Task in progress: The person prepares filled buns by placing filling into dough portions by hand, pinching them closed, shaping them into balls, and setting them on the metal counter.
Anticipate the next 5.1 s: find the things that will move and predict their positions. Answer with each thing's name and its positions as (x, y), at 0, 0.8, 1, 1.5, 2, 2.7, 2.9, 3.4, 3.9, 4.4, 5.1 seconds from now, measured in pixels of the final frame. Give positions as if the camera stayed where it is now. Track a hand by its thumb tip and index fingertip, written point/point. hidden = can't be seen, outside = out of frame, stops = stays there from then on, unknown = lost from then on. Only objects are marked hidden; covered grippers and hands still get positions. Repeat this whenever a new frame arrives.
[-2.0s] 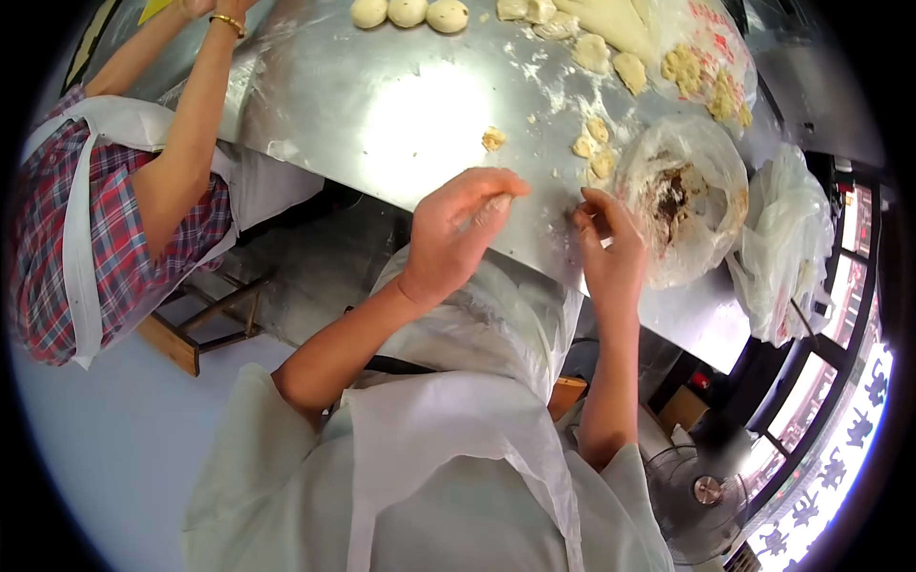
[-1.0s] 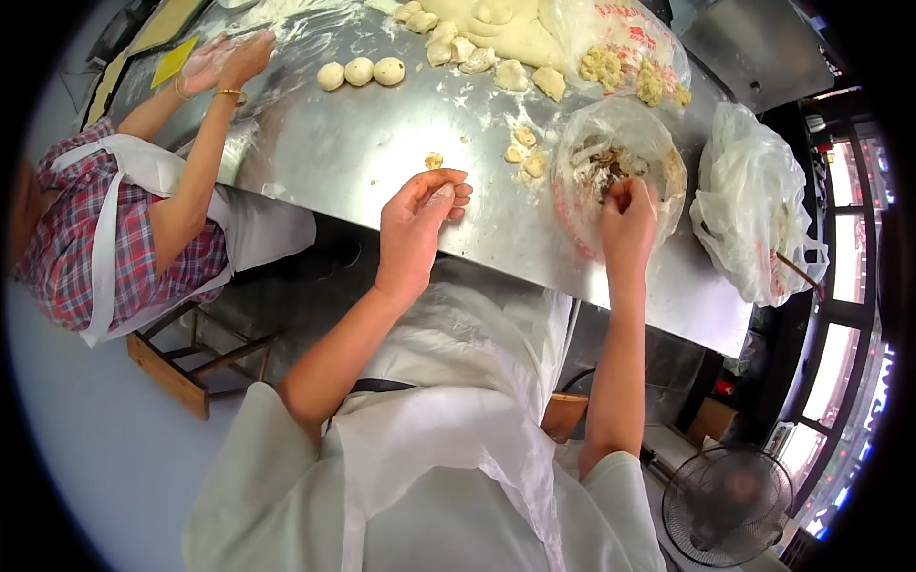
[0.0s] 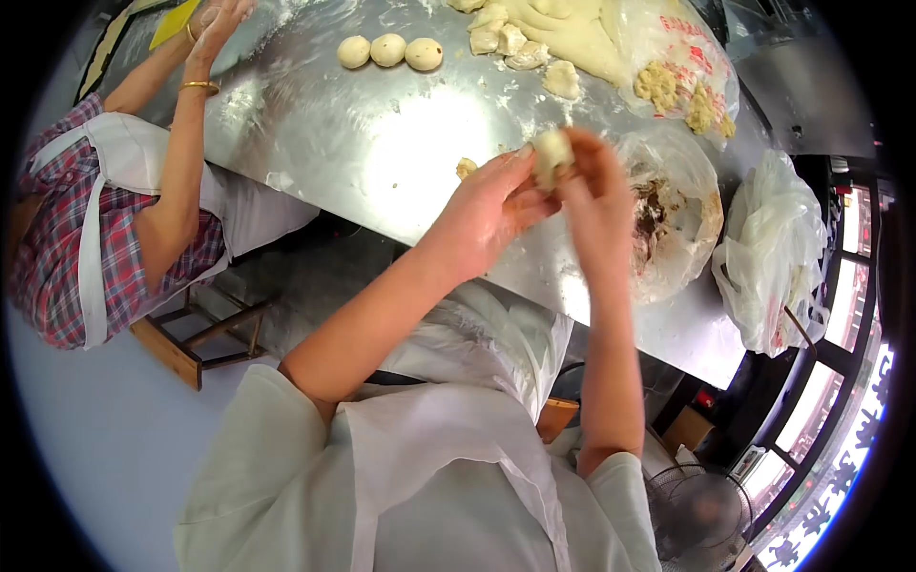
pale dough portion: (551, 154) (507, 215) (507, 215) (507, 215) (471, 239) (470, 225) (502, 245) (625, 229) (639, 195) (646, 201) (619, 221)
dark filling portion: hidden hidden hidden hidden hidden hidden hidden hidden (653, 229) (689, 235) (637, 226)
left hand: (526, 159)/(550, 162) (416, 211)/(427, 188) (418, 205)/(430, 184) (409, 220)/(424, 201) (440, 215)/(474, 210) (485, 224)/(501, 205) (524, 241)/(530, 224) (645, 223)/(653, 210) (651, 205)/(656, 188) (659, 212)/(665, 198) (640, 214)/(643, 205)
right hand: (561, 168)/(562, 134) (518, 220)/(536, 177) (479, 158)/(512, 112) (507, 180)/(525, 153) (473, 228)/(489, 218) (497, 243)/(495, 224) (597, 252)/(599, 226) (642, 239)/(665, 214) (640, 231)/(656, 220) (687, 245)/(697, 234) (647, 254)/(652, 231)

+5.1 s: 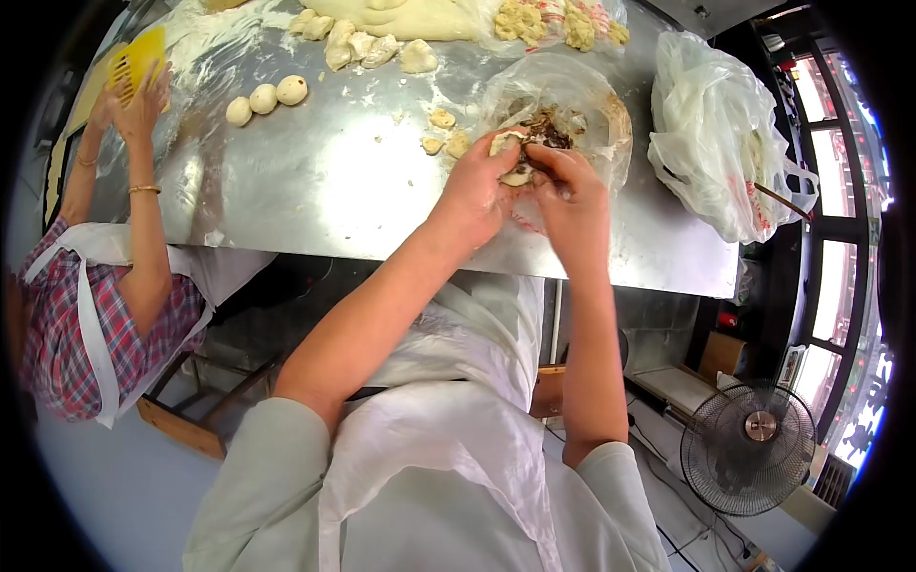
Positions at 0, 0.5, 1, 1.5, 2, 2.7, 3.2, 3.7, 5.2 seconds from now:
pale dough portion: (511, 157) (490, 159) (482, 163) (493, 168) (495, 183) (489, 203) (503, 191) (480, 168) (523, 211)
dark filling portion: (521, 152) (491, 157) (480, 160) (492, 168) (502, 183) (491, 206) (512, 190) (482, 165) hidden
left hand: (516, 138)/(525, 131) (476, 142)/(501, 125) (464, 140)/(490, 131) (480, 149)/(502, 134) (483, 174)/(502, 154) (485, 192)/(500, 171) (501, 173)/(520, 153) (463, 153)/(484, 139) (535, 218)/(538, 206)
right hand: (542, 174)/(537, 149) (551, 157)/(560, 156) (564, 174)/(564, 140) (516, 164)/(524, 129) (515, 172)/(499, 148) (585, 175)/(565, 157) (528, 174)/(560, 147) (509, 199)/(545, 142) (505, 236)/(515, 183)

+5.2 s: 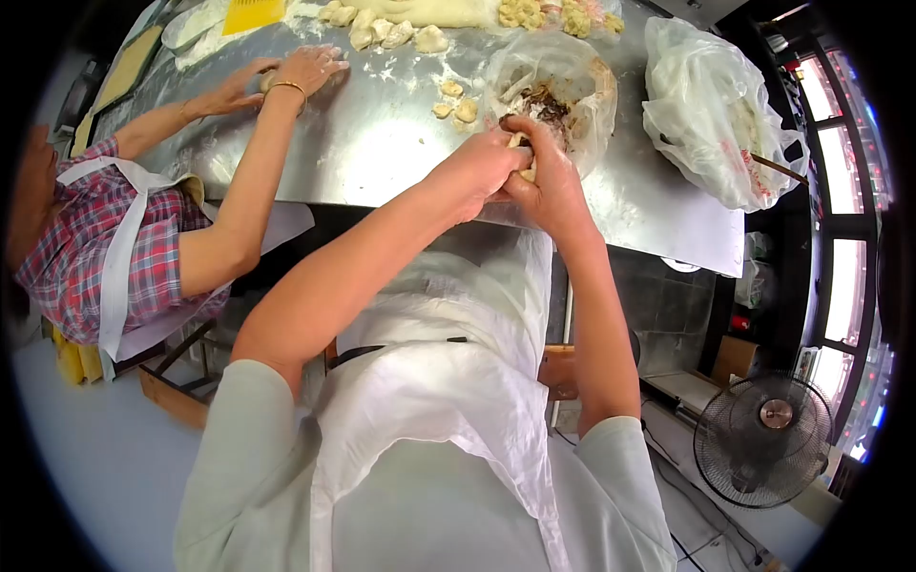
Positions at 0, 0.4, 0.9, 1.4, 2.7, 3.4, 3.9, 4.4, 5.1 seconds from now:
pale dough portion: (522, 156) (516, 166) (510, 159) (453, 132) (469, 167) (377, 159) (352, 138) (360, 138) (335, 69)
left hand: (531, 154)/(535, 150) (500, 142)/(521, 152) (501, 148)/(515, 152) (422, 113)/(448, 120) (431, 145)/(477, 167) (335, 138)/(359, 125) (338, 140)/(330, 116) (295, 151)/(300, 140) (304, 140)/(290, 117)
right hand: (505, 170)/(512, 123) (498, 166)/(524, 105) (489, 172)/(493, 125) (446, 101)/(435, 105) (470, 136)/(456, 115) (363, 164)/(361, 121) (415, 150)/(422, 120) (343, 155)/(347, 103) (328, 47)/(319, 63)

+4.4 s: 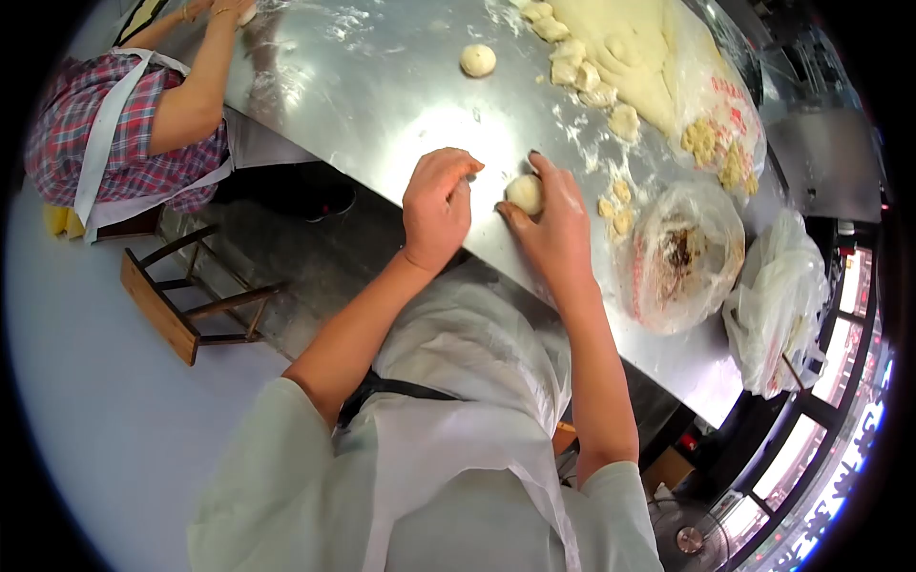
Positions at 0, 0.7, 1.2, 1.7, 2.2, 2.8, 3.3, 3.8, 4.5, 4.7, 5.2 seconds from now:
pale dough portion: (525, 194) (539, 102) (537, 144) (493, 161) (498, 165) (520, 168) (537, 171) (537, 171) (537, 171) (537, 171) hidden
left hand: (458, 174)/(473, 167) (474, 167)/(474, 132) (555, 149)/(544, 118) (482, 146)/(502, 128) (483, 144)/(514, 135) (554, 185)/(568, 148) (669, 260)/(665, 268) (686, 268)/(687, 283) (707, 304)/(689, 301) (708, 296)/(693, 306) (704, 296)/(692, 288)
right hand: (505, 209)/(539, 156) (558, 81)/(529, 84) (600, 116)/(584, 120) (643, 149)/(638, 120) (659, 165)/(666, 151) (639, 248)/(670, 190) (636, 287)/(669, 254) (654, 313)/(687, 286) (661, 340)/(688, 314) (661, 347)/(693, 317) (647, 328)/(680, 296)

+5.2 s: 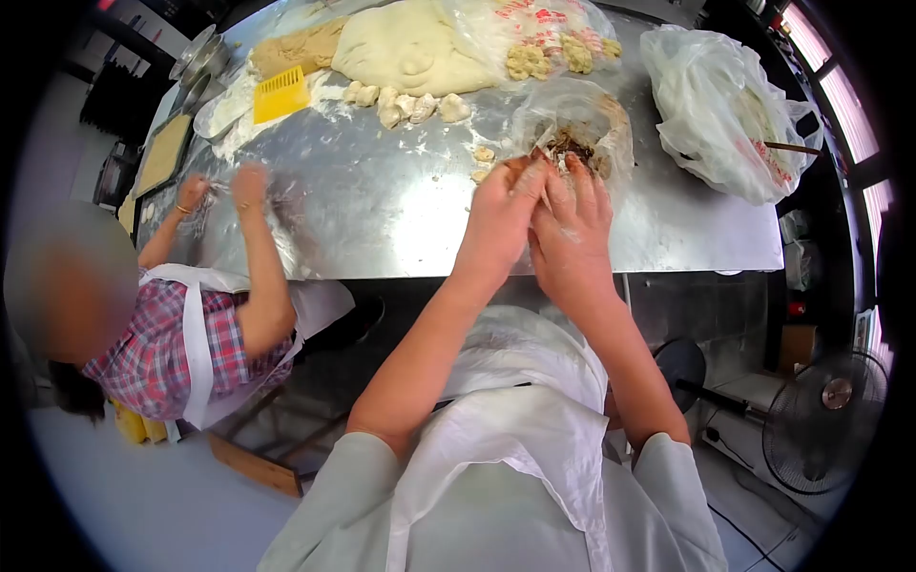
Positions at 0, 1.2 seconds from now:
left hand: (534, 163)/(542, 168) (520, 202)/(541, 155)
right hand: (539, 229)/(532, 183) (578, 230)/(574, 192)

